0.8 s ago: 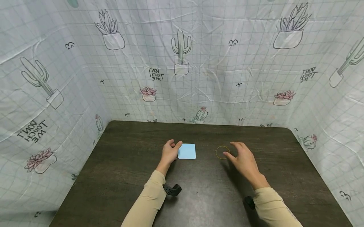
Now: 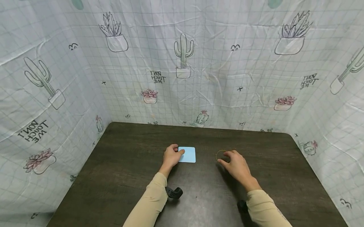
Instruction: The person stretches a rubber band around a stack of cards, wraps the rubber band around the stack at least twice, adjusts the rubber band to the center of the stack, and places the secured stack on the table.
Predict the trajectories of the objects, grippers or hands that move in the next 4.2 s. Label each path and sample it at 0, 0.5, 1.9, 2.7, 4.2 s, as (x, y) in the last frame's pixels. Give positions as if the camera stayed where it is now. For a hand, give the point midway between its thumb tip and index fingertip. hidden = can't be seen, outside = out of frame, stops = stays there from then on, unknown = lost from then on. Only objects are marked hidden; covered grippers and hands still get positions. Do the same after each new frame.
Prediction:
yellow rubber band: (222, 156) (222, 156) (222, 155) (220, 157) (221, 146)
right hand: (227, 157) (225, 162) (225, 162) (224, 152) (224, 141)

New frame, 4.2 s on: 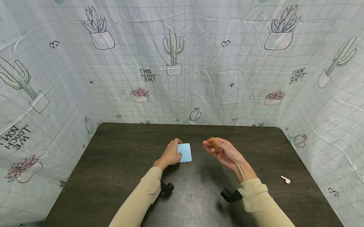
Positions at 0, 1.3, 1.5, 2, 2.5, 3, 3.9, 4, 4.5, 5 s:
light blue card stack: (184, 153) (188, 142) (190, 143) (192, 142) (191, 141) (187, 136) (185, 133) (186, 133) (183, 131) (179, 127)
yellow rubber band: (214, 144) (206, 135) (202, 136) (198, 139) (196, 139) (192, 137) (187, 143) (187, 144) (188, 136) (185, 135)
left hand: (187, 147) (191, 133) (194, 135) (196, 133) (195, 132) (190, 128) (188, 126) (188, 126) (184, 125) (179, 122)
right hand: (217, 139) (210, 134) (207, 134) (202, 138) (199, 141) (196, 148) (187, 166) (185, 165) (195, 146) (206, 135)

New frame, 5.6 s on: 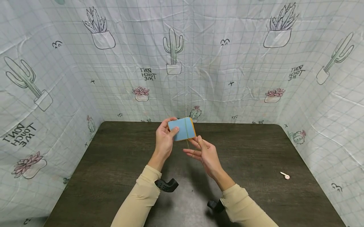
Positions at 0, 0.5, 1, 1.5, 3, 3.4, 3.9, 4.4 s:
light blue card stack: (181, 129) (186, 136) (190, 138) (190, 137) (184, 133) (184, 134) (183, 134) (187, 136)
yellow rubber band: (187, 133) (191, 137) (195, 140) (195, 138) (189, 133) stops
left hand: (184, 123) (191, 129) (195, 132) (194, 130) (187, 125) (185, 126) (184, 127) (188, 128)
right hand: (201, 135) (201, 133) (198, 134) (199, 134) (195, 144) (195, 144) (193, 144) (189, 147)

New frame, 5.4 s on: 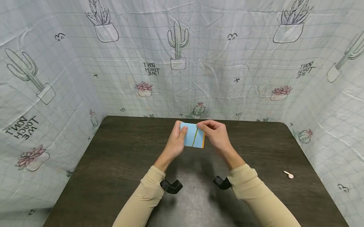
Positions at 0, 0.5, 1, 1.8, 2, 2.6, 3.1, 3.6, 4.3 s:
light blue card stack: (192, 135) (195, 137) (187, 130) (191, 133) (191, 134) (188, 134) (184, 135) (183, 142) (185, 148)
yellow rubber band: (195, 136) (195, 138) (189, 130) (189, 133) (191, 133) (188, 134) (184, 135) (183, 142) (185, 148)
left hand: (194, 127) (195, 128) (188, 123) (192, 124) (194, 123) (190, 124) (182, 127) (183, 135) (185, 140)
right hand: (203, 125) (199, 127) (197, 141) (201, 124) (199, 123) (201, 123) (199, 134) (197, 140) (199, 146)

